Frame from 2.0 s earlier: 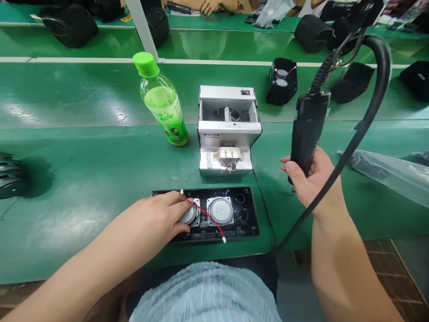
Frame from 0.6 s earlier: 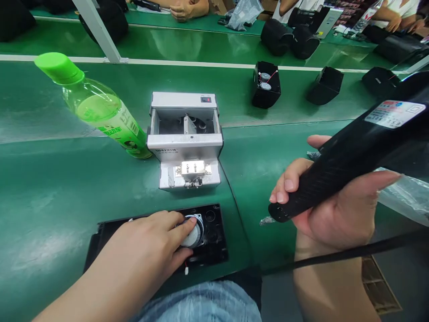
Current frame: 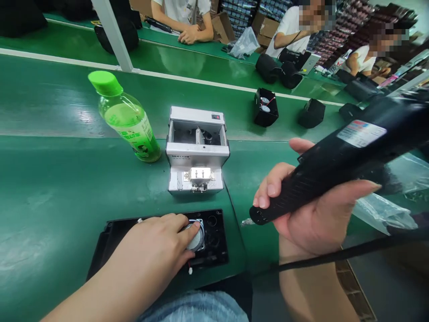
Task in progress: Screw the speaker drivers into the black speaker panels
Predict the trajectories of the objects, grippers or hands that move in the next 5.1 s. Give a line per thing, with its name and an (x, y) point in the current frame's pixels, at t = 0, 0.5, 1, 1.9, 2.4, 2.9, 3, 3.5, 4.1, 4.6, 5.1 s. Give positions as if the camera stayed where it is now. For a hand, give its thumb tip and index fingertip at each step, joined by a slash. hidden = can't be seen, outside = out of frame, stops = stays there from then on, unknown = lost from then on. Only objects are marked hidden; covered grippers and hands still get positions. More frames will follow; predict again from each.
black electric screwdriver: (332, 165) hidden (228, 124) (251, 203) (244, 202) (247, 205) (250, 204) (247, 213) (255, 129) (249, 140) (297, 287)
left hand: (183, 244)/(196, 231) (192, 251)/(197, 229) stops

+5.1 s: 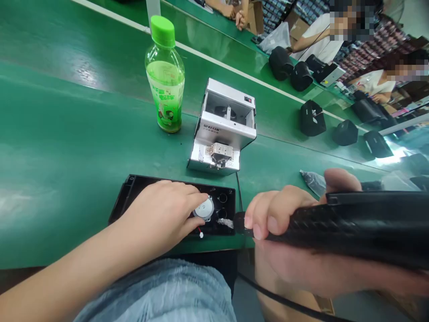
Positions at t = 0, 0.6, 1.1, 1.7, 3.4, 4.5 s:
black electric screwdriver: (342, 224) (302, 203) (298, 204) (295, 231) (330, 244) (299, 262)

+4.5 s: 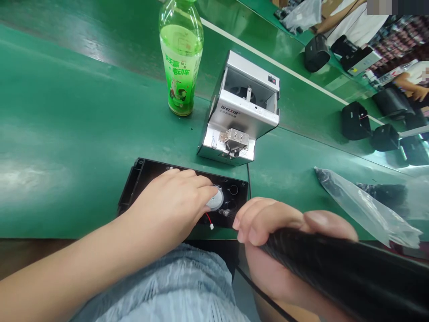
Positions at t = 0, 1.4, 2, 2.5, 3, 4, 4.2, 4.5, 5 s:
black electric screwdriver: (342, 268) (419, 12) hidden hidden (242, 147) hidden hidden hidden hidden
left hand: (207, 203)/(215, 197) (207, 223)/(213, 218) (203, 231)/(214, 219) (205, 227)/(214, 217) (205, 226)/(213, 219) (194, 214)/(201, 217) (169, 191)/(175, 190) (169, 184)/(172, 186) (172, 184)/(171, 188)

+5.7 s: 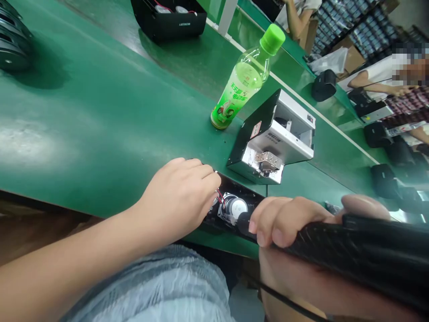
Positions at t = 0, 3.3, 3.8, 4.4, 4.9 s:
black electric screwdriver: (349, 250) hidden hidden (395, 279) (343, 255)
left hand: (214, 189)/(207, 196) (232, 240)/(243, 245) (230, 236)/(238, 246) (213, 202)/(214, 202) (214, 200)/(213, 204)

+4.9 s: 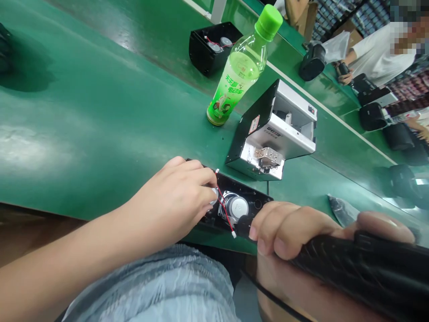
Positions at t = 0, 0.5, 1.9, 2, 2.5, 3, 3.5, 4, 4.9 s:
black electric screwdriver: (352, 264) (343, 263) outside outside outside hidden (419, 137) (417, 134) (339, 154)
left hand: (212, 200)/(212, 204) (212, 200)/(213, 204) (202, 194)/(207, 199) (204, 192)/(211, 199) (195, 195)/(204, 184) (195, 199)/(207, 186) (199, 195)/(212, 186) (203, 191)/(215, 187) (196, 198)/(210, 189)
right hand: (312, 290)/(296, 255) (386, 286)/(337, 230) unknown

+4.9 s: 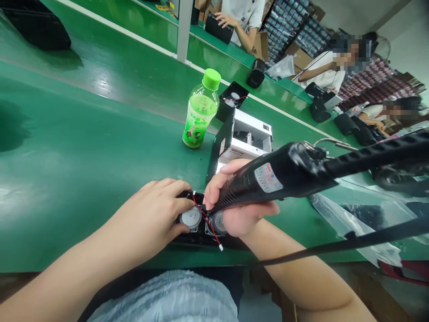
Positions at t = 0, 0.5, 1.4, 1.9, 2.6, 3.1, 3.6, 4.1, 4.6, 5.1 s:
black electric screwdriver: (261, 182) (377, 178) (355, 136) (350, 132) (307, 197) (275, 246) (255, 247) (271, 316) (403, 205) (354, 144)
black speaker panel with two drivers: (202, 222) (202, 222) (202, 222) (202, 222) (202, 222) (202, 222) (202, 222) (204, 227) (212, 224) (225, 220)
left hand: (183, 223)/(195, 212) (183, 222)/(193, 208) (183, 222)/(194, 207) (181, 222)/(193, 207) (182, 228)/(195, 211) (184, 227)/(192, 215) (185, 228)/(191, 218) (186, 227)/(192, 216) (191, 224)/(205, 212) (214, 244)/(217, 232)

